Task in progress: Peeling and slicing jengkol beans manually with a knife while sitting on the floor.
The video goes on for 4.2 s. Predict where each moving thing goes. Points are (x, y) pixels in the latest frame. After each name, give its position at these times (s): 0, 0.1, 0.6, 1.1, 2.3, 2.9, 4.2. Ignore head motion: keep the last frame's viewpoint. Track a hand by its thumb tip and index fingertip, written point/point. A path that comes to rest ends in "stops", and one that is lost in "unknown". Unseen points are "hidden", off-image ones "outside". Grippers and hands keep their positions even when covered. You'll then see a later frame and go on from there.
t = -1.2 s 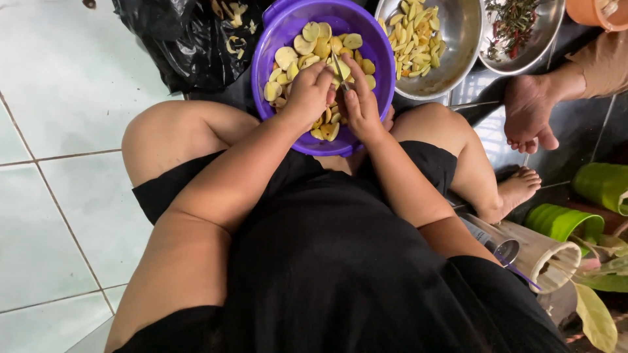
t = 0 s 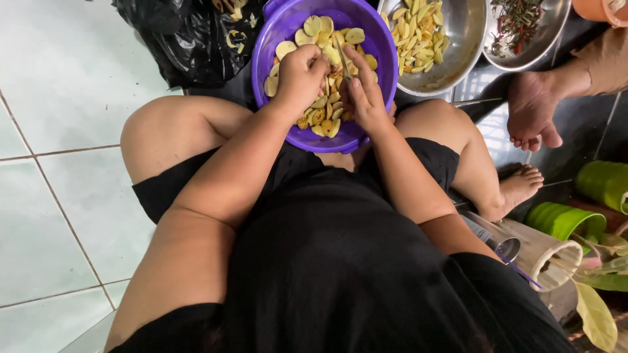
small kitchen knife: (345, 69) (344, 70) (340, 73) (340, 74) (336, 75) (339, 73) (390, 50)
pale yellow jengkol bean: (334, 57) (333, 57) (332, 61) (332, 65) (336, 74) (341, 78) hidden
left hand: (327, 60)/(327, 69) (327, 60)/(329, 68) (324, 62)/(322, 70) (324, 68)/(331, 72) (325, 79)/(325, 81) (328, 81)/(331, 88) (323, 48)/(326, 43)
right hand: (353, 78)/(349, 50) (351, 79)/(345, 49) (346, 81)/(338, 54) (345, 82)/(338, 63) (343, 85)/(337, 62) (348, 82)/(338, 70) (390, 55)/(401, 28)

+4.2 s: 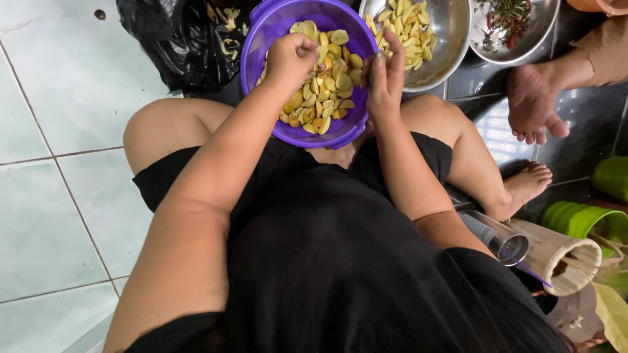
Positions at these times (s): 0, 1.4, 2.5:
small kitchen knife: (378, 53) (333, 68) (333, 72)
pale yellow jengkol bean: (319, 52) (328, 61) (336, 70)
left hand: (315, 56)/(318, 51) (322, 61)/(320, 56) (326, 73)/(322, 69)
right hand: (378, 58)/(387, 31) (339, 77)/(333, 51) (343, 78)/(331, 56)

